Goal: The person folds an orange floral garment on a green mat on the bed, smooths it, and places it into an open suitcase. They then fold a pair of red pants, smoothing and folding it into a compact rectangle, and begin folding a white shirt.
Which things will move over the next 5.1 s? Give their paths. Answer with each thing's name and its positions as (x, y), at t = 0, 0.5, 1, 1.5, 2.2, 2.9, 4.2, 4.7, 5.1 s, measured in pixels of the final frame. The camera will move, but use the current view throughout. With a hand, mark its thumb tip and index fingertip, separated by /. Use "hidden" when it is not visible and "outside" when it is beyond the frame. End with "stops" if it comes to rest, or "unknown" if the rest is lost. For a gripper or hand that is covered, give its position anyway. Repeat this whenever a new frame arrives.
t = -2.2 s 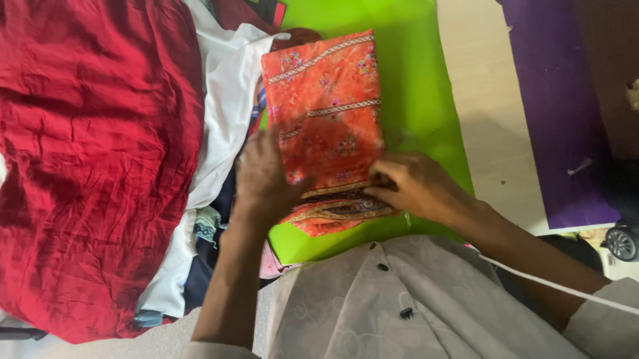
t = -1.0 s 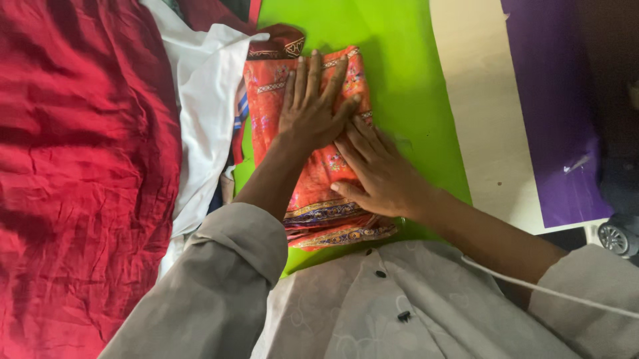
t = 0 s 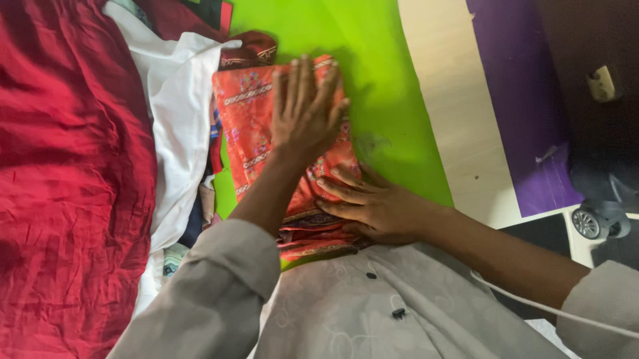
orange floral garment: (290, 160) (305, 163) (350, 160) (350, 163) (361, 145) (395, 106) (436, 81) (437, 82) (436, 100)
left hand: (345, 102)/(332, 62) (302, 107)/(273, 73) (325, 146)/(264, 126) (302, 148)/(285, 100) (325, 122)/(288, 86) (347, 128)/(313, 93) (366, 146)/(360, 118) (372, 87)/(334, 90) (360, 93)/(355, 99)
right hand: (346, 229)/(319, 204) (367, 196)/(353, 187) (402, 132)/(397, 128) (359, 178)/(366, 124) (378, 154)/(395, 82) (430, 99)/(465, 36) (431, 140)/(437, 91) (474, 96)/(529, 66) (483, 104)/(498, 86)

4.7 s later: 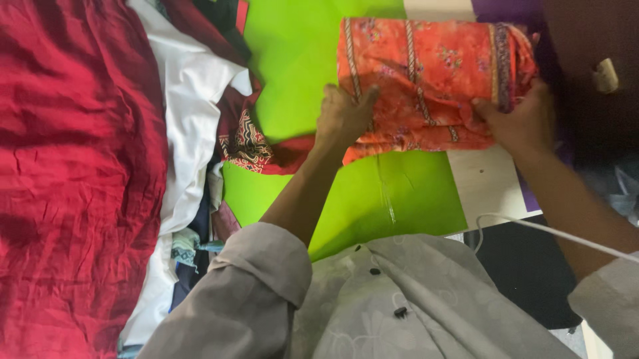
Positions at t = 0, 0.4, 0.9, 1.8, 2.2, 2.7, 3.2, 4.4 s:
orange floral garment: (435, 86) (428, 101) (603, 62) outside outside outside outside hidden
left hand: (373, 91)/(336, 93) (361, 96)/(356, 102) (524, 8)/outside outside (637, 83)/(584, 77) (592, 120)/(584, 112) outside (369, 83)/(363, 66)
right hand: (472, 102)/(525, 75) (481, 110)/(495, 93) outside outside outside outside outside outside

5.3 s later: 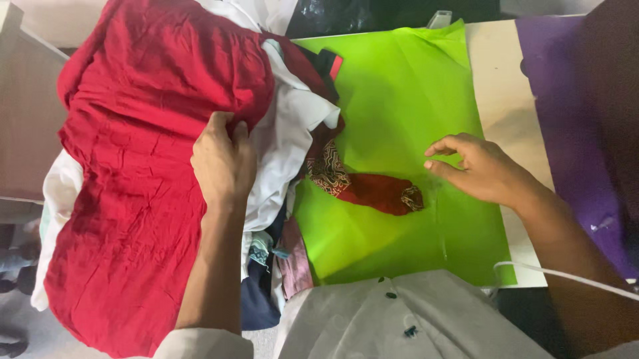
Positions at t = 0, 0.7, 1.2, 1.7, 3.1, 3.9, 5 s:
red pants: (150, 170) (161, 169) (206, 184) (253, 176) (361, 218) (371, 268) (344, 263)
left hand: (240, 123)/(232, 120) (281, 146)/(280, 145) (364, 208)/(365, 212) (282, 95)/(290, 82) (377, 185)/(362, 179) (509, 335)/(527, 333) (424, 278)/(412, 267)
right hand: (428, 167)/(429, 153) (351, 137)/(350, 136) (297, 117)/(288, 138) (349, 118)/(346, 99) (538, 153)/(521, 136) (630, 235)/(624, 218) (596, 236)/(589, 221)

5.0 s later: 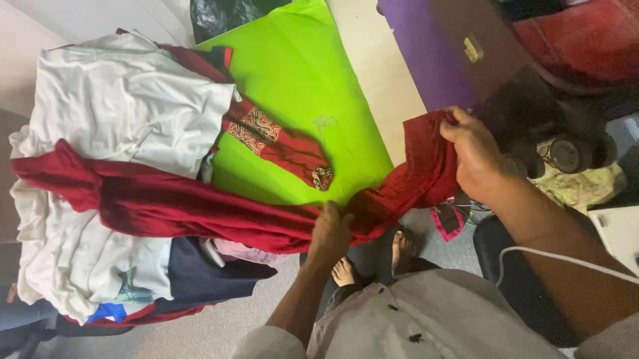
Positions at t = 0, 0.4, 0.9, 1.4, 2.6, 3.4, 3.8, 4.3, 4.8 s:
red pants: (285, 224) (311, 235) (315, 224) (401, 186) (377, 129) (303, 107) (319, 102) (323, 79) (338, 106)
maroon garment with gold-patterned sleeve: (253, 130) (253, 130) (253, 130) (255, 129) (220, 155) stops
left hand: (350, 216)/(340, 211) (393, 210)/(390, 209) (276, 201)/(242, 200) (341, 208)/(338, 200) (333, 175)/(341, 157) (176, 27)/(174, 15) (192, 30)/(183, 28) outside (225, 18)/(221, 15)
right hand: (442, 125)/(433, 115) (462, 122)/(448, 118) (474, 83)/(465, 75) (400, 117)/(389, 116) (387, 26)/(383, 8) outside outside outside outside

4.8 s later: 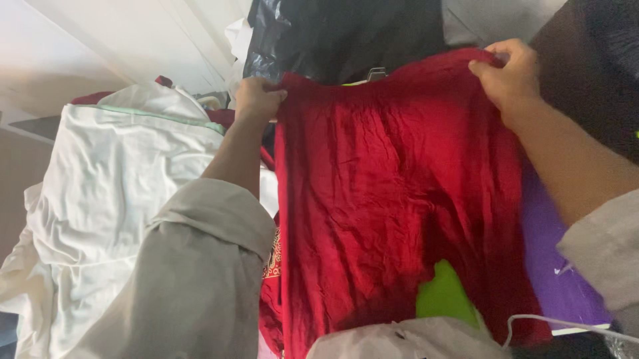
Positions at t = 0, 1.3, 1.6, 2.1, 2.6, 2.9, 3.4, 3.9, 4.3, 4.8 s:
red pants: (399, 204) (391, 206) (391, 206) (395, 201) (396, 202) (395, 206) (386, 223) (390, 225) (383, 224) (385, 217)
left hand: (288, 93)/(282, 86) (364, 200)/(341, 159) (344, 252)/(316, 213) (357, 287)/(334, 247) (353, 286)/(332, 246) (353, 284)/(332, 248) (478, 288)/(472, 295) (472, 279)/(473, 280) (485, 296)/(470, 287) (458, 270)/(444, 279)
right hand: (473, 65)/(486, 50) (417, 180)/(432, 136) (454, 236)/(481, 198) (505, 248)/(529, 234) (525, 242)/(557, 235) (524, 285)/(545, 288) (537, 276)/(515, 267) (566, 283)/(569, 282) (506, 294)/(504, 270) (543, 265)/(538, 254)

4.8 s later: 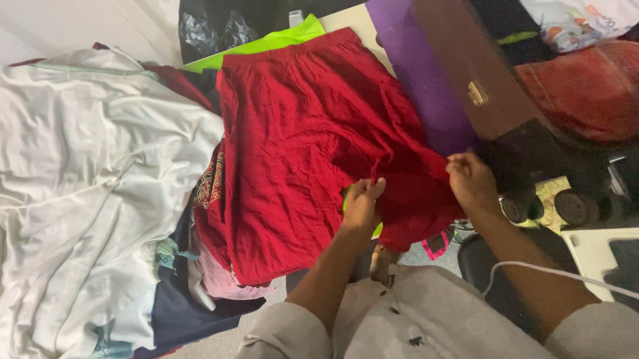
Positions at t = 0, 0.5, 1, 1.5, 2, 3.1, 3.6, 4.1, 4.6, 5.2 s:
red pants: (319, 150) (327, 153) (331, 137) stops
left hand: (382, 182)/(371, 191) (394, 221)/(378, 217) (372, 211)/(356, 204) (299, 215)/(257, 196) (304, 186)/(261, 165) (302, 110)/(254, 76) (296, 85)/(267, 60) (299, 76)/(274, 55) (292, 79)/(263, 56) (281, 84)/(262, 61)
right hand: (450, 165)/(448, 160) (474, 176)/(473, 178) (450, 167)/(458, 150) (395, 176)/(404, 137) (387, 130)/(396, 101) (341, 72)/(356, 45) (317, 84)/(319, 59) (320, 65)/(325, 46) (351, 46)/(359, 25) (343, 63)/(346, 42)

